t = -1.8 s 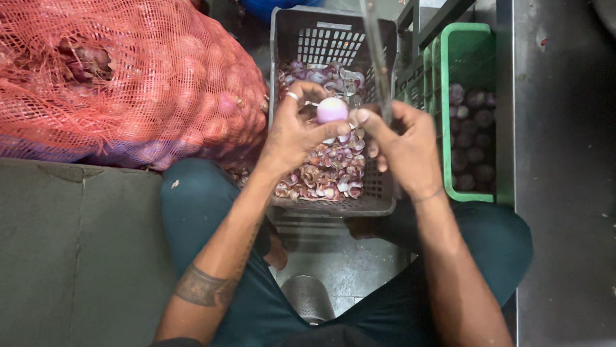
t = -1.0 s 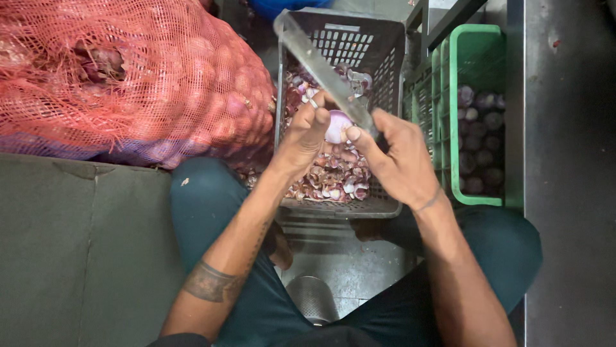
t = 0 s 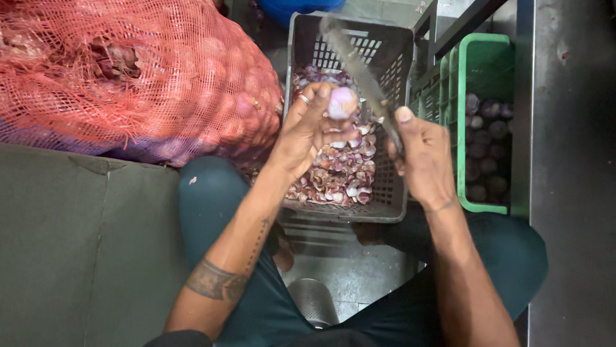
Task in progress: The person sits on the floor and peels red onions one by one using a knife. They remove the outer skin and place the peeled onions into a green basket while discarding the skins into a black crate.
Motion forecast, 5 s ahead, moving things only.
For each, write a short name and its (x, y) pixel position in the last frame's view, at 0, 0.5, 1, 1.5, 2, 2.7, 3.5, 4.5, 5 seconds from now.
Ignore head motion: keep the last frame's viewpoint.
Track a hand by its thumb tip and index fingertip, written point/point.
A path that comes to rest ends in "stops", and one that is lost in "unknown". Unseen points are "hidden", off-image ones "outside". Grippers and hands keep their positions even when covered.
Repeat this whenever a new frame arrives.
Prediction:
long steel knife: (364, 79) (340, 101) (344, 104) (373, 78) (360, 80) (356, 90) (346, 107) (342, 109) (346, 99)
peeled pale purple onion: (342, 103) (345, 126) (350, 127) (344, 105) (353, 116) (345, 108) (352, 126) (347, 106) (335, 107)
left hand: (320, 89)/(336, 96) (333, 108)/(351, 115) (339, 109)/(360, 115) (326, 97)/(347, 100) (336, 106)/(359, 99) (323, 96)/(347, 101) (337, 106)/(355, 110) (329, 97)/(350, 106) (327, 96)/(331, 88)
right hand: (402, 113)/(393, 152) (357, 135)/(390, 143) (368, 133)/(385, 150) (392, 117)/(393, 132) (371, 128)/(395, 139) (388, 122)/(400, 149) (367, 135)/(394, 152) (363, 135)/(379, 151) (369, 128)/(389, 149)

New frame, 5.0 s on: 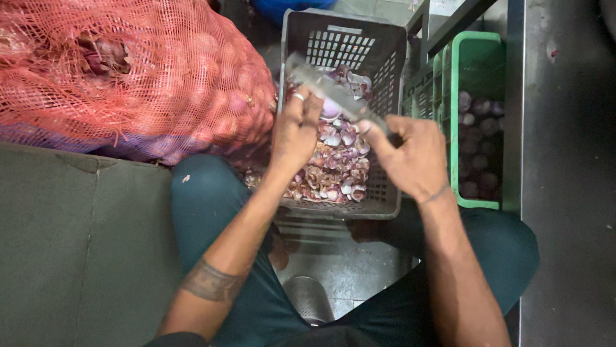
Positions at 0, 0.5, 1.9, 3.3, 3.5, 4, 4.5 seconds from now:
long steel knife: (340, 98) (368, 124) (318, 178) (384, 75) (375, 71) (355, 64) (348, 64)
peeled pale purple onion: (329, 106) (337, 76) hidden hidden hidden hidden hidden
red onion with papery skin: hidden hidden hidden (327, 100) (347, 108) (355, 118) (352, 116)
left hand: (321, 96)/(325, 88) (340, 81)/(333, 68) (169, 68)/(155, 61) (318, 87)/(340, 88) (330, 108)/(345, 89) (341, 125)/(362, 99) (342, 125)/(357, 95)
right hand: (363, 127)/(383, 148) (372, 148)/(392, 157) (328, 196)/(349, 186) (394, 126)/(384, 131) (371, 122)/(377, 132) (347, 144)/(373, 133) (348, 137)/(362, 127)

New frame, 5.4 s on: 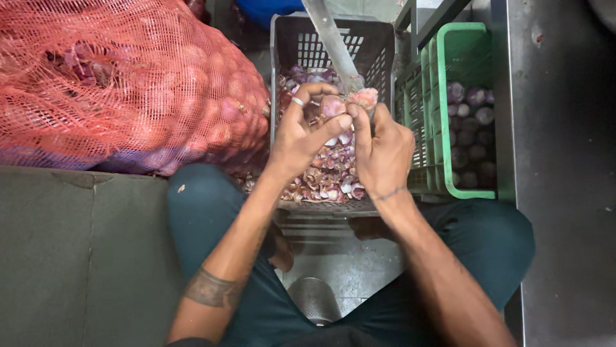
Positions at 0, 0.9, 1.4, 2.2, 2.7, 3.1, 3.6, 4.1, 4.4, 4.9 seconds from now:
long steel knife: (338, 53) (360, 63) (369, 59) (327, 67) (322, 69) (327, 61) (357, 52) (361, 66) (326, 80) (344, 67)
left hand: (345, 126)/(333, 95) (330, 119)/(345, 106) (323, 120)/(327, 91) (334, 133)/(346, 106) (338, 131)/(339, 96) (320, 112)/(327, 96) (315, 115)/(306, 92) (327, 128)/(331, 90) (330, 134)/(334, 100) (330, 125)/(333, 95)
right hand: (353, 108)/(360, 121) (350, 118)/(355, 113) (377, 107)/(380, 111) (347, 118)/(351, 138) (347, 117)/(354, 155) (351, 113)/(365, 141) (380, 97)/(392, 127) (352, 120)/(382, 129) (342, 136)/(377, 137) (343, 124)/(359, 124)

